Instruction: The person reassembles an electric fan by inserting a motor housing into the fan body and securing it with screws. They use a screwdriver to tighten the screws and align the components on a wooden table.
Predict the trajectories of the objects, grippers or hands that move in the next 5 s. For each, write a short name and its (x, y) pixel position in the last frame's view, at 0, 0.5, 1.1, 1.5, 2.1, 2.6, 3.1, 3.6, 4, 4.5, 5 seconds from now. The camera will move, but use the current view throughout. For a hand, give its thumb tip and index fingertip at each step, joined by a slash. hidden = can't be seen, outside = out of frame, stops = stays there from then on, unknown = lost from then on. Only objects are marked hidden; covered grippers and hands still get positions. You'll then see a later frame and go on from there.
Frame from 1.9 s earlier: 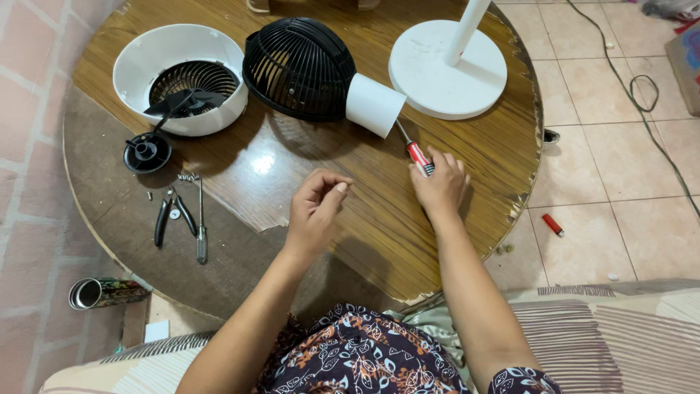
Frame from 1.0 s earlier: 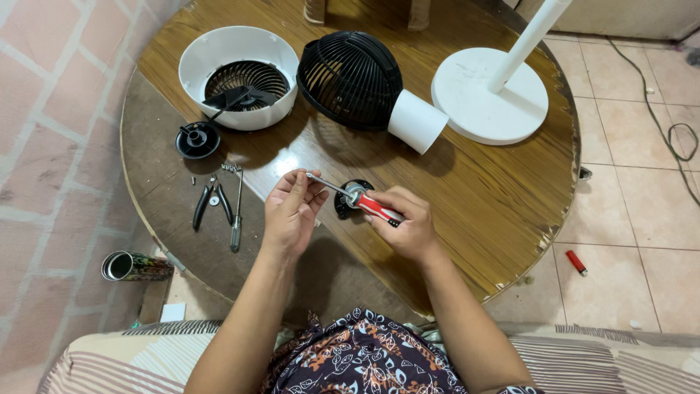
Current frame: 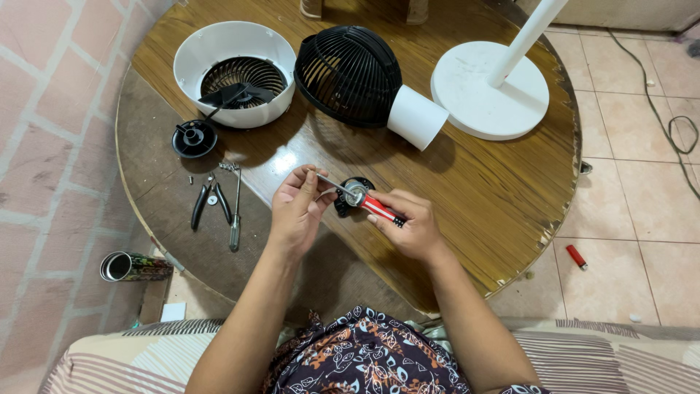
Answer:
red flag-patterned screwdriver: (366, 201) (398, 192) (394, 187) (383, 189) (384, 191) (384, 193) (383, 192) (380, 194) (375, 196) stops
small silver motor on black mount: (354, 195) (354, 195) (343, 178) (329, 174) (308, 169) (311, 173) (303, 173) (314, 174) (320, 174) (327, 175) (326, 174)
small silver screw: (315, 173) (353, 149) (351, 150) (341, 157) (341, 158) (343, 161) (342, 159) (338, 164) (331, 168) (333, 166) hidden
left hand: (310, 174)/(314, 169) (340, 183)/(326, 154) (347, 188)/(334, 168) (335, 183)/(320, 163) (314, 173)/(304, 159) (314, 174)/(307, 165) (313, 171)/(301, 164) (326, 177)/(310, 165) (327, 179)/(315, 165) stops
right hand: (372, 218)/(371, 194) (399, 208)/(399, 186) (398, 203)/(398, 182) (386, 204)/(391, 182) (386, 207)/(391, 185) (385, 207)/(391, 185) (385, 207)/(390, 185) (383, 207)/(388, 186) (380, 210)/(383, 190) (381, 210)/(384, 189) (380, 211)/(387, 195)

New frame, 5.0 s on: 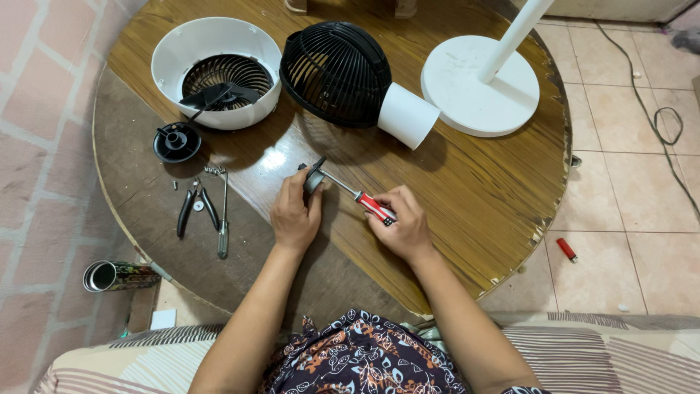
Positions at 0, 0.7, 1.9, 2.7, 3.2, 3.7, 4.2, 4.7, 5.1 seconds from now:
red flag-patterned screwdriver: (362, 198) (361, 201) (361, 203) (361, 204) (361, 204) (361, 203) (360, 203) (380, 203) (421, 182)
small silver motor on black mount: (314, 178) (313, 178) (315, 179) (314, 180) (314, 179) (314, 178) (314, 177) (314, 179) (331, 191)
left hand: (321, 184)/(306, 168) (321, 183)/(307, 168) (322, 185)/(310, 170) (321, 186)/(310, 170) (322, 185)/(309, 171) (322, 185)/(308, 171) (322, 185)/(308, 170) (323, 185)/(307, 169) (336, 202)/(322, 178)
right hand: (370, 214)/(377, 198) (362, 220)/(371, 208) (360, 217)/(366, 206) (370, 206)/(361, 204) (365, 213)/(364, 206) (364, 215)/(362, 203) (371, 204)/(359, 200) (386, 207)/(379, 201) (424, 194)/(428, 182)

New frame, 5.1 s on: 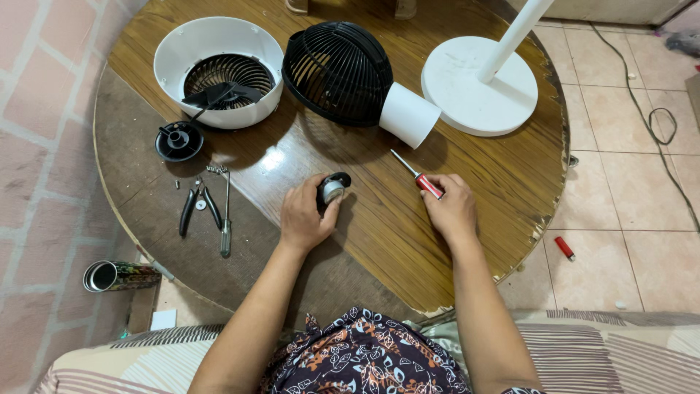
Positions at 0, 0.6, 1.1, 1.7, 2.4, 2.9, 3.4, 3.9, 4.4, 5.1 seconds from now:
red flag-patterned screwdriver: (421, 181) (419, 179) (416, 182) (416, 182) (416, 182) (416, 182) (416, 182) (410, 176) (408, 174) (373, 188)
small silver screw: hidden hidden hidden hidden hidden hidden (290, 186) (370, 191) (338, 190) (306, 190)
left hand: (338, 200)/(324, 176) (338, 196)/(317, 168) (286, 193)/(271, 178) (172, 215)/(174, 211) (170, 215)/(173, 211) (182, 218)/(171, 210) (286, 196)/(284, 187) (370, 194)/(364, 189) (339, 182)/(336, 178) (297, 191)/(301, 185)
right hand: (425, 192)/(428, 180) (415, 189)/(427, 173) (360, 187)/(365, 176) (210, 190)/(205, 181) (204, 179)/(206, 170) (209, 185)/(211, 177) (296, 189)/(298, 189) (405, 177)/(410, 170) (416, 188)/(422, 178) (395, 187)/(401, 178)

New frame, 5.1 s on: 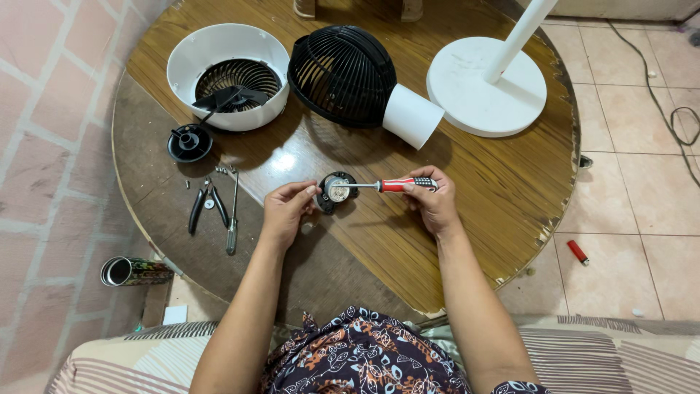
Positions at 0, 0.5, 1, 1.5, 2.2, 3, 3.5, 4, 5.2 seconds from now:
red flag-patterned screwdriver: (386, 186) (389, 190) (388, 190) (383, 187) (376, 199) (390, 182) (394, 181) (395, 181) (371, 200)
small silver motor on black mount: (337, 190) (337, 190) (337, 190) (337, 190) (337, 190) (338, 188) (334, 181) (333, 180) (320, 183)
small silver screw: (319, 187) (333, 191) (337, 191) (332, 184) (330, 177) (348, 140) (355, 136) (356, 136) (327, 182)
left hand: (311, 188)/(314, 182) (326, 189)/(331, 190) (333, 188)/(334, 192) (328, 179)/(331, 189) (324, 172)/(327, 176) (346, 197)/(322, 179) (342, 191)/(330, 169) (342, 189)/(332, 170) (326, 188)/(318, 169)
right hand: (409, 185)/(414, 175) (412, 188)/(416, 179) (409, 189)/(415, 180) (403, 198)/(407, 181) (387, 220)/(378, 200) (397, 205)/(392, 185) (401, 204)/(396, 184) (401, 203)/(397, 183) (386, 218)/(378, 196)

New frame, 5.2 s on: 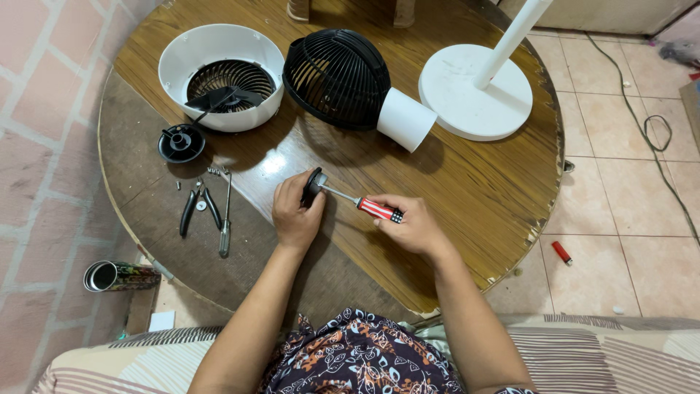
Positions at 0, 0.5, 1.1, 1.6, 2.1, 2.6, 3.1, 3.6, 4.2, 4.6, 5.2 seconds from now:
right hand: (379, 222)/(371, 199) (385, 219)/(370, 196) (378, 221)/(375, 198) (367, 228)/(374, 209) (372, 211)/(365, 205) (374, 212)/(364, 201) (371, 212)/(361, 206) (368, 215)/(363, 210) (369, 210)/(364, 209) (362, 224)/(367, 212) (365, 224)/(369, 210)

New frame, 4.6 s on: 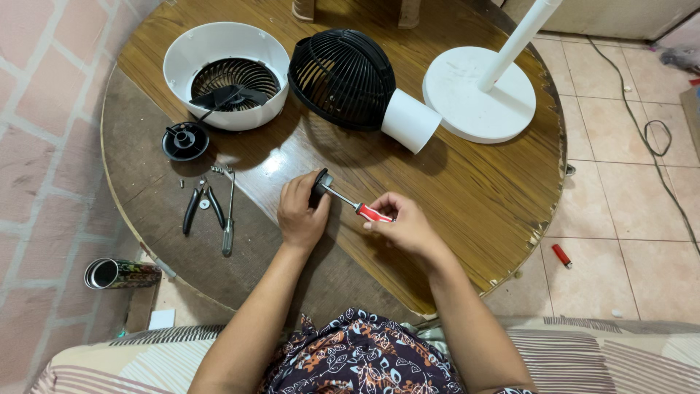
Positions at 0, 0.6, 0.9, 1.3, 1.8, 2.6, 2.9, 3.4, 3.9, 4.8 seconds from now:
red flag-patterned screwdriver: (363, 210) (364, 209) (364, 211) (362, 207) (362, 212) (358, 213) (359, 213) (373, 210) (434, 188) (430, 193)
small silver motor on black mount: (322, 186) (322, 186) (323, 187) (320, 187) (323, 187) (320, 185) (322, 186) (307, 179) (318, 181) (302, 194)
left hand: (324, 193)/(318, 170) (326, 193)/(320, 170) (327, 193)/(321, 171) (325, 192)/(318, 171) (327, 193)/(321, 171) (323, 193)/(315, 174) (324, 193)/(315, 175) (319, 182)/(299, 170) (329, 185)/(307, 176) (294, 210)/(283, 193)
right hand: (366, 224)/(371, 212) (369, 224)/(373, 211) (371, 218)/(365, 213) (369, 223)/(368, 201) (365, 221)/(362, 206) (351, 222)/(360, 220) (353, 219)/(361, 230) (370, 224)/(370, 208) (438, 202)/(440, 179) (372, 191)/(375, 177)

